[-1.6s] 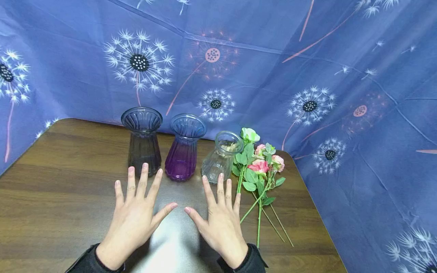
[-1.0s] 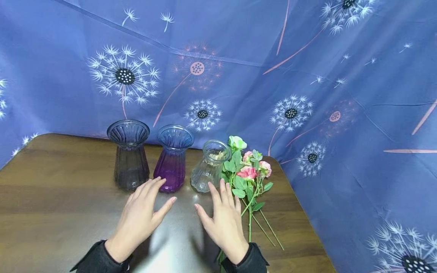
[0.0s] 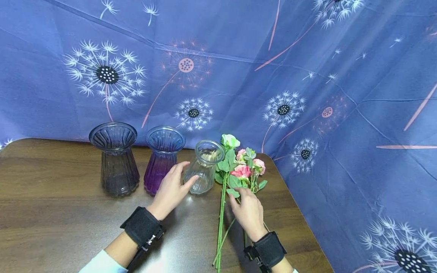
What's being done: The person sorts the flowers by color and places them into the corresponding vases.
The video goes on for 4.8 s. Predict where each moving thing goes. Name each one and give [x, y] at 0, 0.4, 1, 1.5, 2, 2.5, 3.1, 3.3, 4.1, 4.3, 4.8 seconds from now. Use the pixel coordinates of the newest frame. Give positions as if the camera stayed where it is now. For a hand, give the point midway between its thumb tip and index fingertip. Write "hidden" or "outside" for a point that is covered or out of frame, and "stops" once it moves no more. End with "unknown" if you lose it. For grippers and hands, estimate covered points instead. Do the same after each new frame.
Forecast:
pink two-bloom flower stem with bud: [253, 186] [253, 186] [253, 186] [254, 186] [255, 184] [257, 182] [264, 170] [268, 162] [279, 133] [283, 122] [293, 93]
left hand: [197, 171] [199, 168] [201, 165] stops
right hand: [237, 193] [248, 199] [253, 201] [252, 202] [253, 200] [258, 196] [263, 185] [266, 178] [272, 152] [275, 141] [280, 115]

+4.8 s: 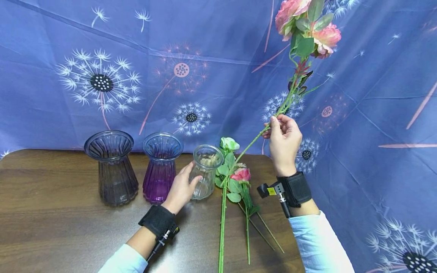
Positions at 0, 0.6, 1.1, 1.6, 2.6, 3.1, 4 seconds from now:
pink two-bloom flower stem with bud: [291, 93] [294, 80] [293, 74] [283, 79] [259, 102] [252, 111] [245, 122]
right hand: [278, 116] [278, 101] [277, 95] [268, 100] [250, 121] [244, 128] [238, 140]

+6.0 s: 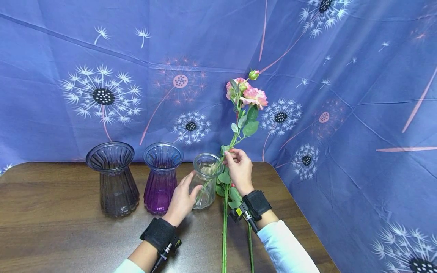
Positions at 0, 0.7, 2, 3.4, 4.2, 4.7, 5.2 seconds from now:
coral pink single rose: [249, 226] [249, 226] [249, 226] [252, 212] [260, 208] [272, 183] [279, 150]
right hand: [230, 152] [238, 155] [255, 217] [251, 218] [257, 213] [265, 186] [271, 153]

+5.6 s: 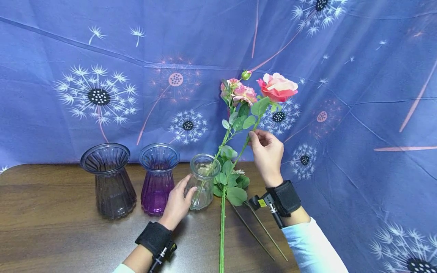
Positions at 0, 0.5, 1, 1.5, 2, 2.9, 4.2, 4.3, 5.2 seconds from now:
coral pink single rose: [253, 130] [244, 122] [233, 127] [223, 138] [217, 149] [213, 153] [199, 162] stops
right hand: [256, 132] [246, 124] [233, 130] [225, 141] [218, 152] [214, 156] [223, 157] [226, 158] [239, 182]

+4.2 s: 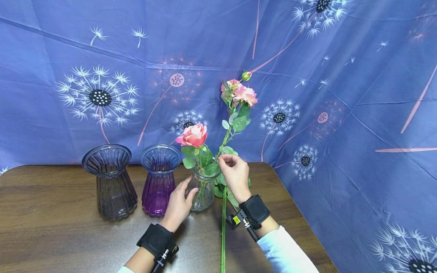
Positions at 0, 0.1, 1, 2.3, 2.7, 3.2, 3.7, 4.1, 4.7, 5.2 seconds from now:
pale green long-stem rose: [225, 201] [225, 201] [225, 201] [225, 201] [225, 201] [224, 201] [225, 200] [224, 200] [229, 194] [243, 181]
left hand: [198, 183] [198, 183] [197, 184] [164, 184] [150, 178] [154, 177] [155, 178] [155, 177] [155, 174] [154, 173]
right hand: [223, 158] [226, 159] [240, 183] [235, 197] [231, 198] [230, 201] [229, 201] [230, 200] [234, 193] [248, 181]

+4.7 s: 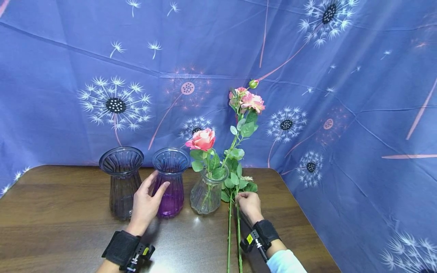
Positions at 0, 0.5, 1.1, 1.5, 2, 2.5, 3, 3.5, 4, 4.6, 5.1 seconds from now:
pale green long-stem rose: [237, 199] [251, 186] [282, 161] [286, 128] [263, 94] [247, 63] [228, 60] [204, 77] [194, 93] [184, 113] [179, 126]
right hand: [241, 199] [256, 187] [286, 160] [287, 126] [266, 91] [247, 60] [227, 57] [205, 75] [194, 92] [185, 112] [180, 125]

